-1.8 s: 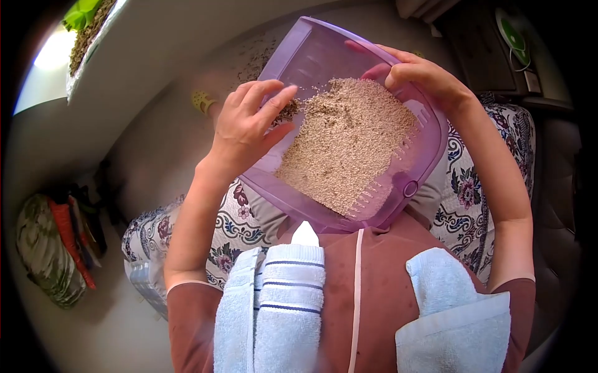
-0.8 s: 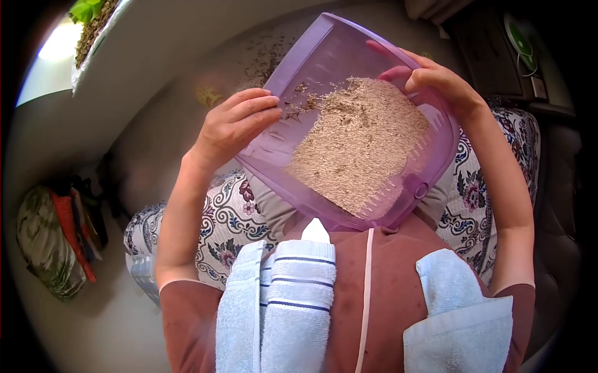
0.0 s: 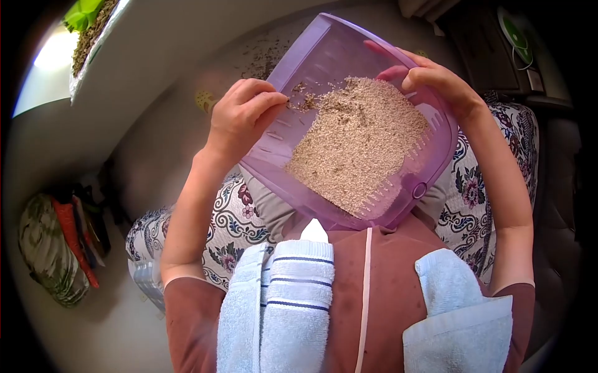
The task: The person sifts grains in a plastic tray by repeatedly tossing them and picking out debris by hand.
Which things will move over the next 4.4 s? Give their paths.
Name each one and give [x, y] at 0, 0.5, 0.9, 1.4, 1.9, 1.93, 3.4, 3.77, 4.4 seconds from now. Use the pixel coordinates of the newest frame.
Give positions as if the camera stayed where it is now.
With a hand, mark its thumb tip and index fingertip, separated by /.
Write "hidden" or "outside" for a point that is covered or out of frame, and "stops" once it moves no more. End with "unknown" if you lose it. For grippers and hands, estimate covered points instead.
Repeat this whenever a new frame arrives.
purple plastic tray of grains: [351, 128] [351, 128] [349, 128] [347, 131] [347, 130] [348, 130] [368, 110] [343, 99] [309, 110]
left hand: [283, 108]/[286, 99] [282, 96]/[285, 86] [284, 92]/[287, 83] [289, 122]/[292, 112] [243, 101]/[243, 93] [246, 102]/[246, 93] [223, 84]/[204, 73] [242, 91]/[255, 68] [224, 95]/[229, 81]
right hand: [410, 88]/[372, 48] [408, 86]/[373, 48] [407, 88]/[371, 49] [405, 90]/[367, 49] [406, 88]/[368, 49] [406, 88]/[368, 49] [450, 99]/[421, 55] [416, 94]/[402, 53] [374, 104]/[374, 68]

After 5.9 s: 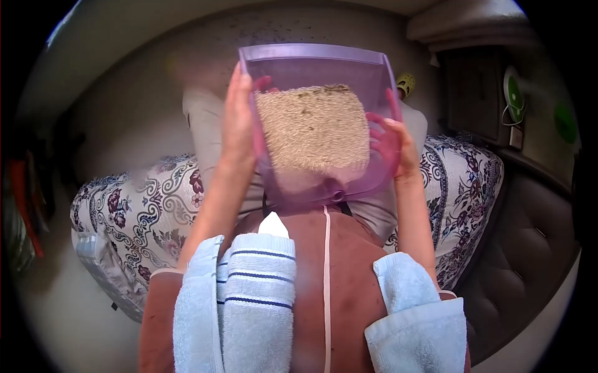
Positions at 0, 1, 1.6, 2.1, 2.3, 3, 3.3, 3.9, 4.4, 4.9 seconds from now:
purple plastic tray of grains: [318, 125] [325, 118] [337, 112] [344, 159] [349, 161] [334, 171] [332, 180] [322, 175] [316, 171] [315, 174]
left hand: [242, 77]/[248, 61] [248, 76]/[251, 62] [241, 106]/[237, 82] [358, 88]/[382, 86] [367, 84]/[385, 79] [345, 79]/[346, 73] [310, 84]/[318, 74] [285, 116]/[294, 105] [260, 109]/[271, 90] [258, 116]/[269, 93]
right hand: [386, 123]/[384, 94] [393, 113]/[386, 85] [414, 108]/[397, 65] [425, 124]/[394, 77] [417, 122]/[385, 77] [401, 134]/[368, 81] [401, 141]/[359, 79] [391, 134]/[352, 77] [383, 128]/[348, 78] [380, 133]/[344, 79]

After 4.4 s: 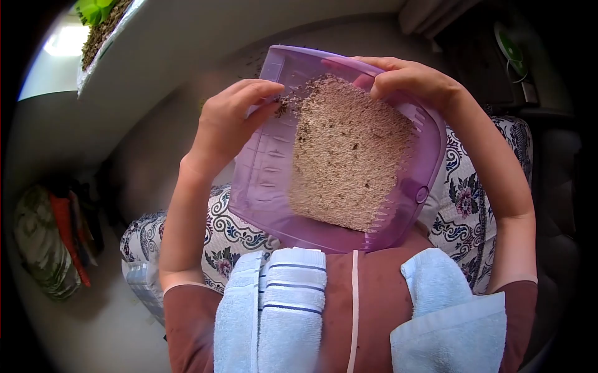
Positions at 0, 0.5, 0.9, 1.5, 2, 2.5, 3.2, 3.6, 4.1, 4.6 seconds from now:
purple plastic tray of grains: [335, 151] [334, 152] [336, 151] [338, 147] [341, 147] [346, 146] [345, 147] [346, 149] [347, 151] [358, 148]
left hand: [276, 109]/[280, 92] [277, 116]/[280, 95] [277, 110]/[280, 99] [261, 96]/[260, 91] [304, 104]/[309, 98] [243, 77]/[244, 67] [250, 86]/[254, 79] [316, 134]/[320, 126] [364, 152]/[370, 142] [352, 128]/[347, 121]
right hand: [374, 95]/[340, 71] [372, 99]/[337, 72] [376, 95]/[341, 73] [382, 93]/[347, 70] [388, 95]/[352, 70] [394, 97]/[359, 71] [396, 96]/[360, 68] [395, 97]/[358, 70] [392, 97]/[359, 73] [410, 101]/[371, 68]

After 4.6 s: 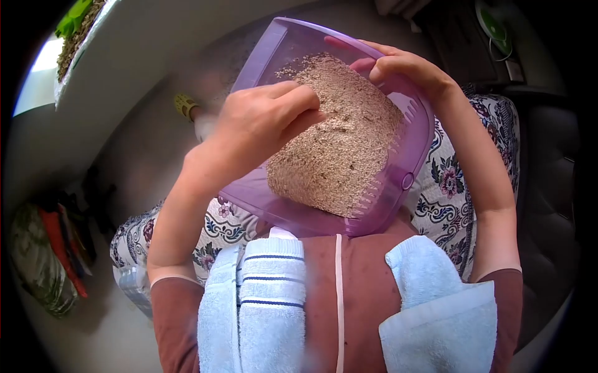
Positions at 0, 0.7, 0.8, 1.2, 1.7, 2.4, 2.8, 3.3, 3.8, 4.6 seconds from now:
purple plastic tray of grains: [325, 131] [313, 88] [306, 91] [301, 98] [290, 104] [309, 98] [301, 100] [312, 99] [306, 103] [310, 98]
left hand: [312, 110]/[306, 103] [227, 87]/[245, 67] [224, 89]/[243, 75] [227, 99]/[234, 89] [218, 104]/[229, 91] [236, 92]/[238, 81] [228, 90]/[234, 80] [238, 94]/[239, 84] [233, 103]/[240, 92] [235, 91]/[243, 80]
right hand: [377, 76]/[336, 47] [379, 80]/[369, 52] [368, 82]/[363, 57] [362, 85]/[356, 64] [351, 98]/[349, 70] [370, 81]/[359, 60] [361, 87]/[353, 65] [373, 85]/[364, 64] [364, 90]/[360, 65] [369, 83]/[361, 65]

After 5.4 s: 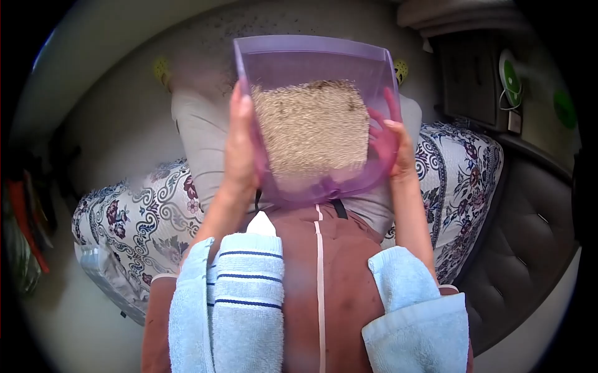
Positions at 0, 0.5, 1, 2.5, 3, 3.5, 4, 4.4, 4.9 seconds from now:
purple plastic tray of grains: [317, 118] [313, 121] [293, 125] [351, 157] [336, 175] [329, 183] [323, 186] [320, 189] [315, 188]
left hand: [240, 95]/[247, 76] [227, 103]/[232, 83] [207, 108]/[218, 91] [346, 64]/[376, 61] [309, 76]/[333, 69] [301, 104]/[315, 94] [298, 116]/[307, 104] [285, 108]/[291, 100] [268, 109]/[281, 83]
right hand: [384, 123]/[380, 91] [379, 126]/[374, 91] [363, 131]/[366, 94] [423, 118]/[380, 72] [411, 130]/[368, 77] [404, 133]/[360, 81] [401, 140]/[351, 83] [400, 147]/[348, 84] [395, 142]/[347, 87]

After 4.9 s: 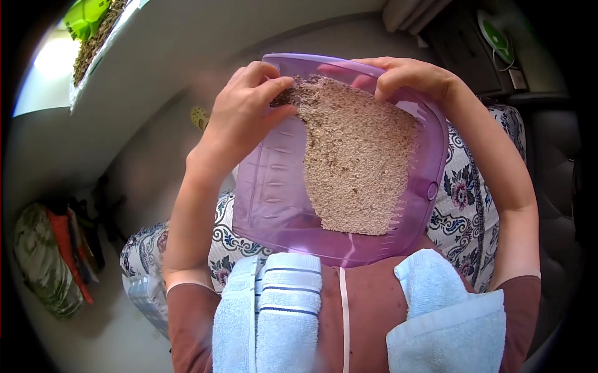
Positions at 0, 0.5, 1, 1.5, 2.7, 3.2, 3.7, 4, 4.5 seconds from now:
left hand: [284, 103]/[288, 81] [278, 99]/[283, 81] [267, 85]/[269, 81] [268, 88]/[268, 79] [301, 88]/[299, 80] [279, 74]/[278, 75] [280, 71]/[275, 66] [275, 65]/[268, 58] [238, 76]/[234, 72]
right hand: [384, 99]/[339, 78] [384, 100]/[338, 77] [379, 97]/[336, 76] [379, 97]/[336, 76] [392, 101]/[347, 77] [386, 98]/[346, 76] [389, 99]/[344, 74] [387, 98]/[343, 76] [396, 102]/[349, 78]

